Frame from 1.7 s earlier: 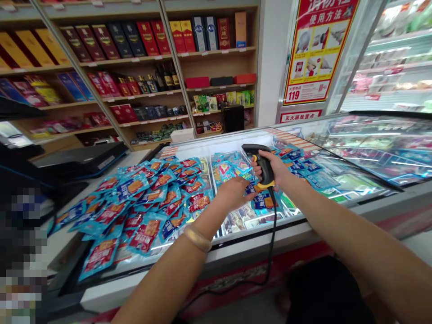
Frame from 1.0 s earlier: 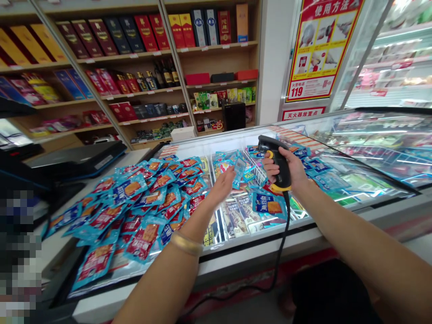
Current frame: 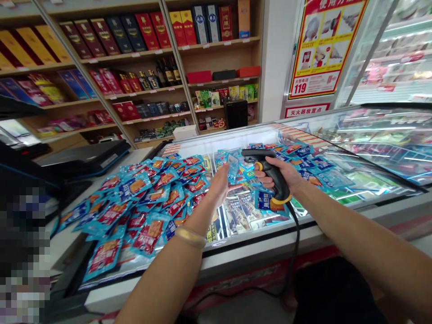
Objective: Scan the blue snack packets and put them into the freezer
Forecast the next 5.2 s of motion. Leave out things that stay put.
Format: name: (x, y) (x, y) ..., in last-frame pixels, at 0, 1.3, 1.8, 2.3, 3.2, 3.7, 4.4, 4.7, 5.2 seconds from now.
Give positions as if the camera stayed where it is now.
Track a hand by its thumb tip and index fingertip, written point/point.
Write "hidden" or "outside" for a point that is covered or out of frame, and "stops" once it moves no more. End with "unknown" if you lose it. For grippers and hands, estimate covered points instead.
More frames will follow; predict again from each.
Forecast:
black and yellow barcode scanner: (272, 174) (260, 165) (280, 167) (280, 168) (278, 173) (275, 174) (229, 183) (262, 178) (373, 167)
blue snack packet: (269, 201) (269, 201) (267, 199) (255, 185) (238, 164) (237, 161) (137, 175) hidden hidden
blue snack packet with red label: hidden hidden hidden hidden hidden hidden (276, 189) (291, 184) (313, 176)
left hand: (228, 162)/(237, 166) (222, 176)/(225, 165) (271, 213)/(271, 195) unknown
right hand: (262, 159)/(261, 166) (251, 153)/(248, 158) (274, 156)/(271, 160) (272, 158)/(270, 163) (269, 162)/(266, 168) (266, 162)/(263, 168) (219, 171)/(217, 178) (252, 164)/(250, 171) (364, 155)/(358, 159)

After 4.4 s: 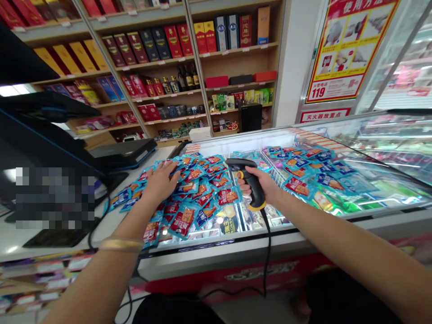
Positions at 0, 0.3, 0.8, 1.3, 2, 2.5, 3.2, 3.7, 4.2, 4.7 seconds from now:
black and yellow barcode scanner: (252, 180) (283, 177) (399, 173) (390, 176) (363, 181) (306, 171) (307, 181) (305, 184) (275, 178) (260, 183)
blue snack packet with red label: (298, 187) (312, 184) (334, 178) (324, 180) (294, 188) (258, 181) (257, 169) (261, 168) (213, 169) (171, 170)
left hand: (178, 172)/(178, 163) (213, 167)/(210, 152) (342, 189)/(344, 170) (344, 194)/(343, 180) (294, 204)/(303, 179) (258, 177)/(251, 175) (260, 172)/(261, 171) (267, 174)/(264, 178) unknown
right hand: (243, 169)/(241, 175) (275, 164)/(273, 170) (389, 161)/(383, 164) (384, 163)/(378, 166) (353, 167)/(349, 170) (298, 159)/(295, 164) (298, 169)/(292, 174) (295, 172)/(291, 178) (266, 166)/(263, 171) (250, 171)/(248, 177)

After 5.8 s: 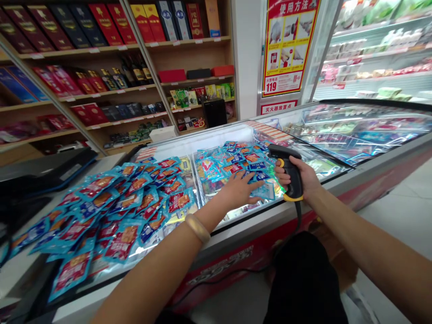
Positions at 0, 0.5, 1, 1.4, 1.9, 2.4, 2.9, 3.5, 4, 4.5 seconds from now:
black and yellow barcode scanner: (291, 169) (253, 162) (245, 159) (241, 168) (239, 171) (236, 170) (192, 177) (213, 167) (250, 164) (248, 165)
blue snack packet: (257, 178) (230, 182) (209, 169) (195, 166) (200, 168) (192, 164) (109, 184) hidden hidden hidden
left hand: (260, 200)/(263, 183) (230, 199)/(238, 187) (210, 172)/(211, 170) (193, 165)/(198, 167) (195, 169)/(209, 169) (186, 163)/(198, 165) (118, 175)/(111, 172) (133, 165)/(126, 158) (232, 201)/(225, 181) (223, 201)/(226, 188)
right hand: (285, 158)/(281, 162) (247, 152)/(243, 156) (240, 150)/(236, 155) (233, 157)/(231, 162) (229, 160)/(230, 166) (227, 159)/(226, 165) (183, 165)/(180, 173) (206, 155)/(202, 162) (242, 154)/(240, 160) (241, 155)/(239, 160)

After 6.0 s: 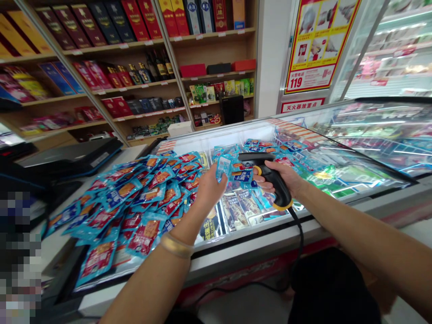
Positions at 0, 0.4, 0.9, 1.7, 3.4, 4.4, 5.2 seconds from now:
black and yellow barcode scanner: (272, 177) (239, 169) (240, 166) (273, 161) (259, 165) (281, 157) (276, 167)
blue snack packet: (223, 168) (164, 163) (160, 171) (160, 171) hidden hidden hidden
blue snack packet: (242, 176) hidden hidden (239, 172) (201, 144) hidden hidden
blue snack packet: hidden hidden hidden (255, 182) (255, 182) (241, 179) (223, 167)
left hand: (223, 174)/(223, 169) (181, 168)/(183, 159) (189, 173)/(184, 161) (241, 175)/(242, 168) (199, 155)/(201, 145) (238, 188)/(247, 169) (224, 162)/(219, 167)
right hand: (262, 164)/(258, 171) (231, 156)/(228, 164) (233, 153)/(230, 160) (264, 149)/(261, 154) (249, 153)/(248, 159) (272, 145)/(269, 150) (264, 157)/(261, 165)

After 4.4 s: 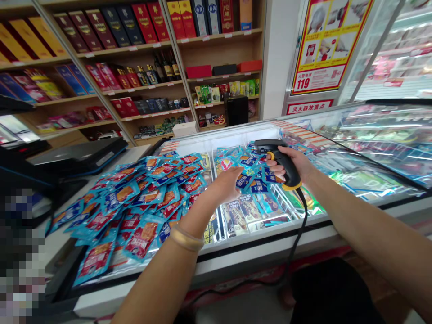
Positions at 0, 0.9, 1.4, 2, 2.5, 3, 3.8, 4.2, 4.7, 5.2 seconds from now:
black and yellow barcode scanner: (283, 161) (278, 172) (277, 173) (273, 167) (227, 178) (259, 164) (289, 163) (288, 165) (286, 176) (286, 177)
blue snack packet: (242, 182) (224, 170) (222, 168) (212, 156) (151, 175) hidden hidden hidden hidden hidden
blue snack packet: (257, 187) (257, 187) (257, 187) (257, 187) (257, 187) (257, 187) (256, 190) (256, 186) (232, 171) (197, 171)
left hand: (238, 192)/(248, 173) (224, 164)/(219, 169) (222, 164)/(219, 168) (212, 161)/(214, 166) (168, 176)/(162, 169) (207, 170)/(202, 157) (250, 194)/(257, 184) (246, 190)/(251, 184) (227, 165)/(227, 163) unknown
right hand: (274, 148)/(271, 154) (266, 161)/(262, 169) (264, 162)/(262, 172) (263, 154)/(260, 161) (217, 164)/(214, 172) (250, 151)/(247, 158) (281, 150)/(277, 156) (280, 152)/(276, 158) (275, 163)/(271, 171) (273, 166)/(270, 173)

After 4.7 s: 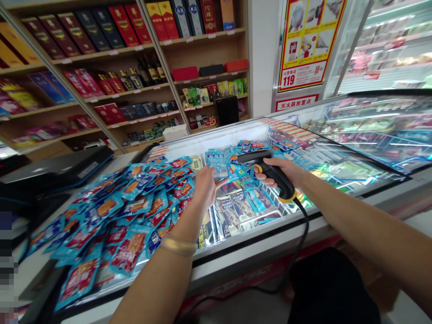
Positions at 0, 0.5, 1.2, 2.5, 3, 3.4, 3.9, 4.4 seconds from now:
black and yellow barcode scanner: (274, 174) (273, 175) (238, 180) (288, 166) (283, 176) (284, 175) (264, 177) (230, 184)
blue snack packet: (220, 173) (186, 175) (139, 179) hidden hidden hidden hidden hidden
blue snack packet: hidden hidden hidden (221, 161) (233, 167) (234, 167) (151, 169) hidden
right hand: (262, 162)/(259, 170) (260, 164)/(258, 171) (228, 168)/(226, 176) (278, 155)/(273, 161) (271, 164)/(265, 173) (272, 164)/(267, 172) (252, 164)/(249, 172) (219, 172)/(217, 180)

